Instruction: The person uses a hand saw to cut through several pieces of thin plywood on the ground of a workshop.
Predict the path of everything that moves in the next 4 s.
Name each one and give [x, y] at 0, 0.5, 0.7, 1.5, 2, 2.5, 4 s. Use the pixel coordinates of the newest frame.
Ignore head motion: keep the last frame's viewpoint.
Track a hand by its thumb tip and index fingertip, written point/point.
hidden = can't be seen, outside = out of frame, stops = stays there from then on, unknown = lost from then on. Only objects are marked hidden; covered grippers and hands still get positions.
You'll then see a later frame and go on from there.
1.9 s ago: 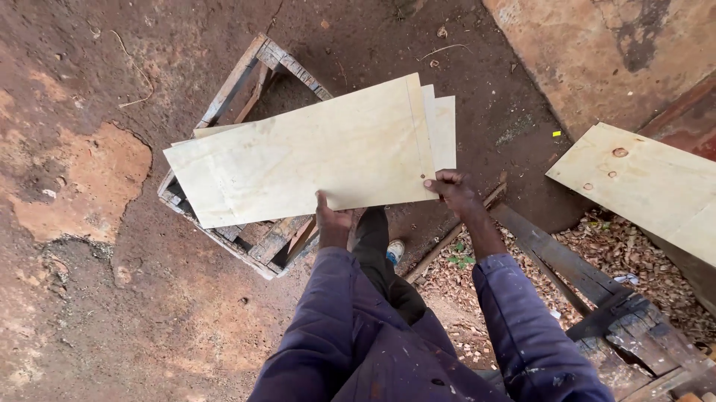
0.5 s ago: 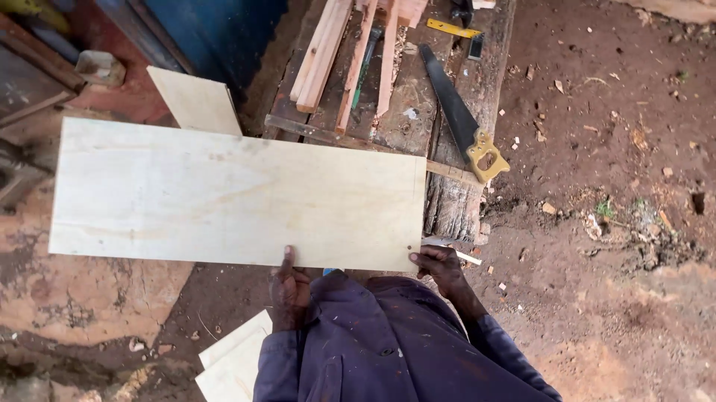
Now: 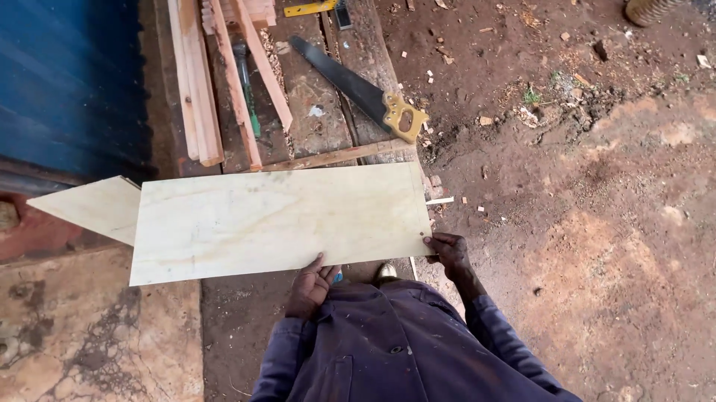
long pale plywood sheet: [280, 221] [306, 212] [303, 212] [301, 192] [365, 171] [305, 210] [303, 211]
hand saw with yellow wooden handle: [360, 92] [360, 92] [360, 92] [360, 92] [392, 67] [493, 152] [451, 156]
left hand: [319, 253]/[323, 250] [345, 230]/[356, 263] [375, 221]/[367, 251] [412, 164]/[418, 147] [414, 168]/[417, 156] [419, 169]/[421, 153] [415, 164]/[419, 144]
right hand: [424, 237]/[425, 237] [437, 219]/[438, 219] [438, 220]/[438, 222] [420, 135]/[427, 139] [430, 98]/[424, 99] [533, 213]/[499, 214] [468, 208]/[462, 198]

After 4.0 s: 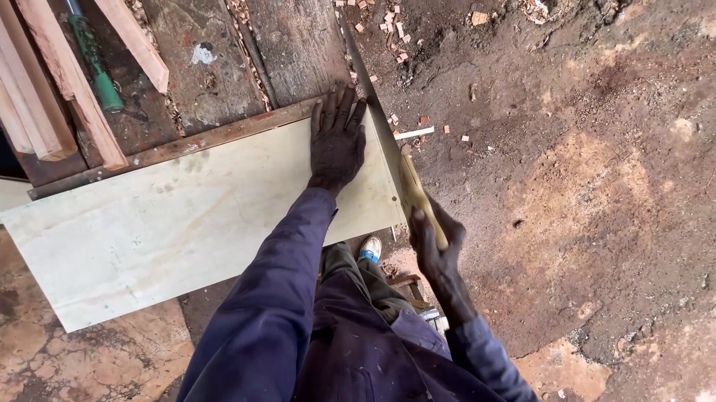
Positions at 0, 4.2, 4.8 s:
hand saw with yellow wooden handle: [392, 145] [420, 230] [384, 128]
left hand: [362, 126]/[365, 97] [363, 120]/[364, 91] [375, 218]/[378, 166]
right hand: [418, 214]/[415, 192] [459, 308]/[454, 309] [400, 178]/[410, 170]

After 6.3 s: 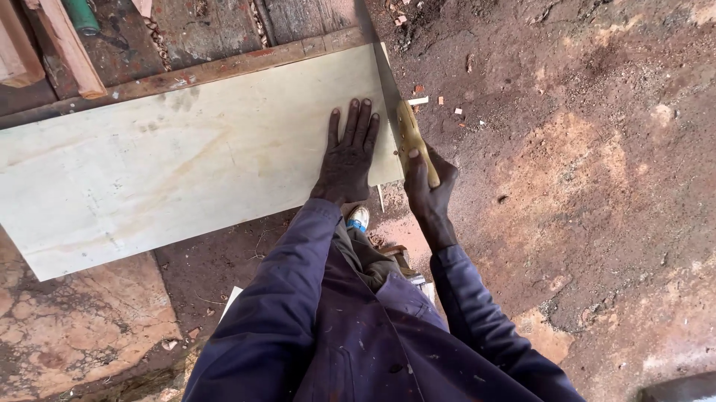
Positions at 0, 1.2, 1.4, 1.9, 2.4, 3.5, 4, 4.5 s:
long pale plywood sheet: [201, 159] [206, 154] [204, 155] [202, 150] [207, 151] [210, 151] [223, 141] [223, 128]
hand saw with yellow wooden handle: [392, 95] [407, 153] [396, 107] [408, 156] [423, 213] [406, 130] [432, 222] [427, 184]
left hand: [357, 180]/[377, 113] [358, 183]/[375, 115] [359, 182]/[377, 113] [359, 181]/[375, 112] [363, 172]/[378, 110] [385, 156]/[374, 166] [385, 156]/[377, 168] [380, 141]/[370, 157]
right hand: [416, 160]/[404, 158] [432, 239]/[431, 239] [419, 171]/[404, 179] [429, 231]/[424, 226] [459, 289]/[460, 287] [423, 169]/[416, 159] [456, 297]/[462, 299] [430, 191]/[416, 186]

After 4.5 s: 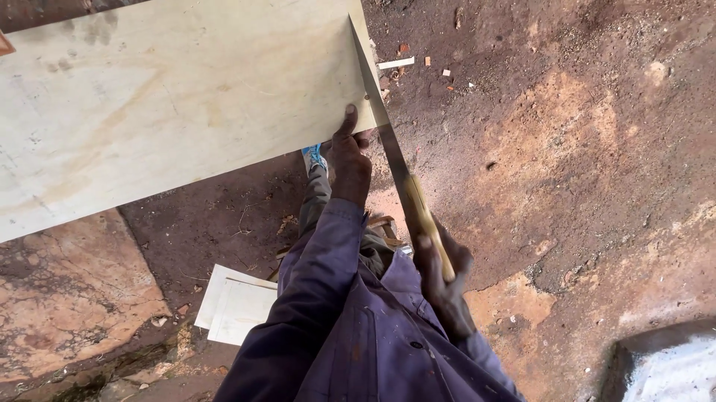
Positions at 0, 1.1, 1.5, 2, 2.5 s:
long pale plywood sheet: [170, 98] [167, 92] [165, 86] stops
hand saw with yellow wooden handle: [395, 154] [377, 89] [400, 187] [381, 104] [382, 102]
left hand: [351, 108]/[342, 127] [350, 99]/[336, 120] [350, 99]/[336, 122] [351, 96]/[334, 121] [353, 93]/[330, 116]
right hand: [397, 162]/[385, 157] [402, 157]/[392, 158] [430, 278]/[431, 272] [401, 171]/[387, 182] [410, 174]/[397, 176]

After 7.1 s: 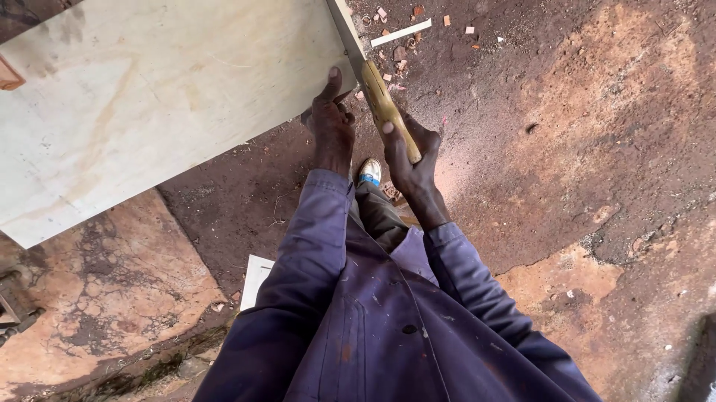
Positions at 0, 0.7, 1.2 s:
long pale plywood sheet: [162, 84] [169, 81] [129, 87]
hand saw with yellow wooden handle: [360, 61] [368, 70] [445, 140]
left hand: [340, 69]/[332, 92] [335, 69]/[335, 94] [336, 77]/[347, 86]
right hand: [390, 128]/[378, 118] [399, 146]/[394, 127] [489, 234]/[476, 248]

